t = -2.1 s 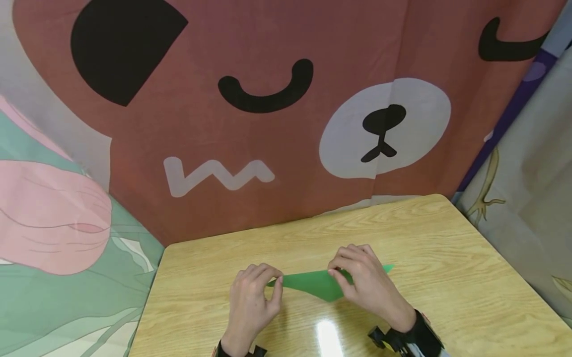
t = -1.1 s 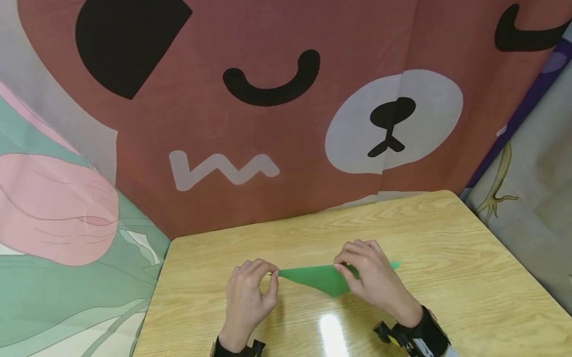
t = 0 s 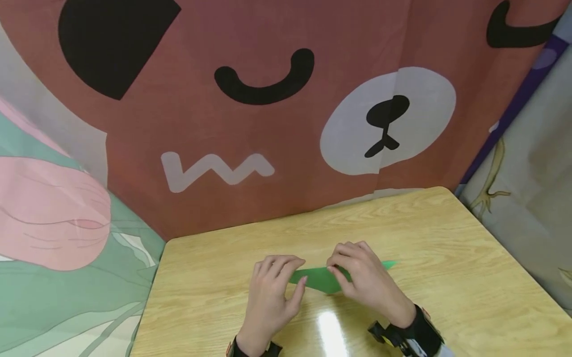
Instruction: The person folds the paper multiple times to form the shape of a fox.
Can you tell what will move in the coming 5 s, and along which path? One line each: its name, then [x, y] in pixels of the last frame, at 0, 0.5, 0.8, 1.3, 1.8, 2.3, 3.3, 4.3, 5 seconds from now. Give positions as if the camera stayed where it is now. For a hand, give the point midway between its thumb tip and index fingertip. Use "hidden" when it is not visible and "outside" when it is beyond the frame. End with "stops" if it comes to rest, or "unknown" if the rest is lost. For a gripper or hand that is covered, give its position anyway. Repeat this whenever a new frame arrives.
green origami paper: [322, 280] [323, 289] [320, 291] [317, 292] [316, 294] [316, 293] [316, 293] [312, 297] [312, 298]
left hand: [308, 272] [325, 277] [321, 281] [314, 282] [312, 284] [310, 286] [305, 287] [297, 287] [297, 287]
right hand: [330, 272] [326, 281] [324, 283] [323, 284] [325, 285] [329, 286] [339, 285] [362, 282] [376, 276]

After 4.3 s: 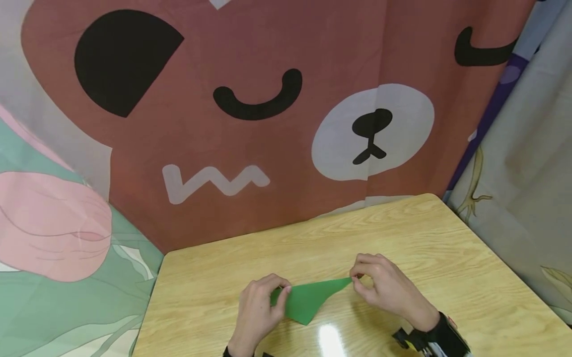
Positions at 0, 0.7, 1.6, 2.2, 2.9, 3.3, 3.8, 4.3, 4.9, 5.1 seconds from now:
left hand: [293, 291] [293, 291] [308, 291] [307, 290] [314, 337] [314, 333] [313, 332] [313, 330] [311, 319] [308, 313]
right hand: [355, 283] [368, 277] [327, 332] [323, 339] [323, 337] [324, 335] [327, 338] [330, 328] [324, 308] [322, 302]

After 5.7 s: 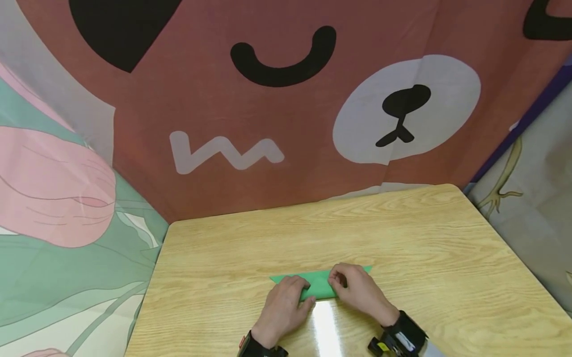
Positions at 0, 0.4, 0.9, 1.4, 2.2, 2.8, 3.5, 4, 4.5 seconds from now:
left hand: [314, 295] [314, 295] [329, 301] [330, 302] [329, 302] [329, 302] [328, 305] [329, 310] [326, 313]
right hand: [332, 284] [333, 282] [335, 282] [334, 282] [325, 275] stops

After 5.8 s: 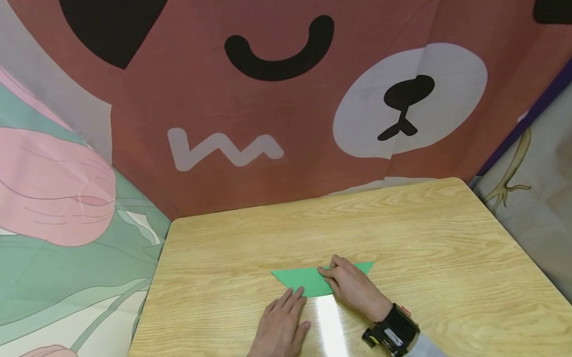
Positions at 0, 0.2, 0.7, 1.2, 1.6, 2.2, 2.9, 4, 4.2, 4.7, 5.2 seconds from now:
left hand: [311, 312] [311, 312] [310, 313] [307, 311] [323, 311] stops
right hand: [324, 274] [324, 274] [324, 273] [325, 274] [324, 273] [325, 276] [325, 291] [327, 296] [328, 294] [333, 293] [338, 293]

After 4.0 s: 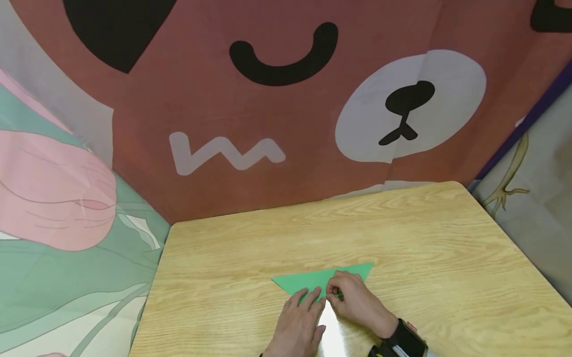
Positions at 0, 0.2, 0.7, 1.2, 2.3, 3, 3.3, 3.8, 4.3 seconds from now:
green origami paper: [320, 281] [320, 281] [323, 281] [325, 282] [330, 282] stops
right hand: [330, 300] [331, 298] [335, 297] [341, 296] [348, 295] [355, 295] [357, 294] [363, 294] [346, 274]

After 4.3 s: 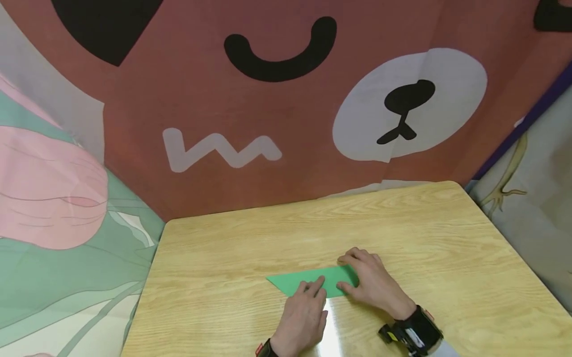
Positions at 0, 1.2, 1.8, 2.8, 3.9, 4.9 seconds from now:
green origami paper: [328, 280] [325, 283] [322, 283] [321, 282] [321, 280] [320, 289]
left hand: [326, 311] [327, 309] [325, 299] [322, 298] [322, 297] [321, 291]
right hand: [341, 274] [342, 287] [332, 301] [330, 308] [324, 307] [316, 317]

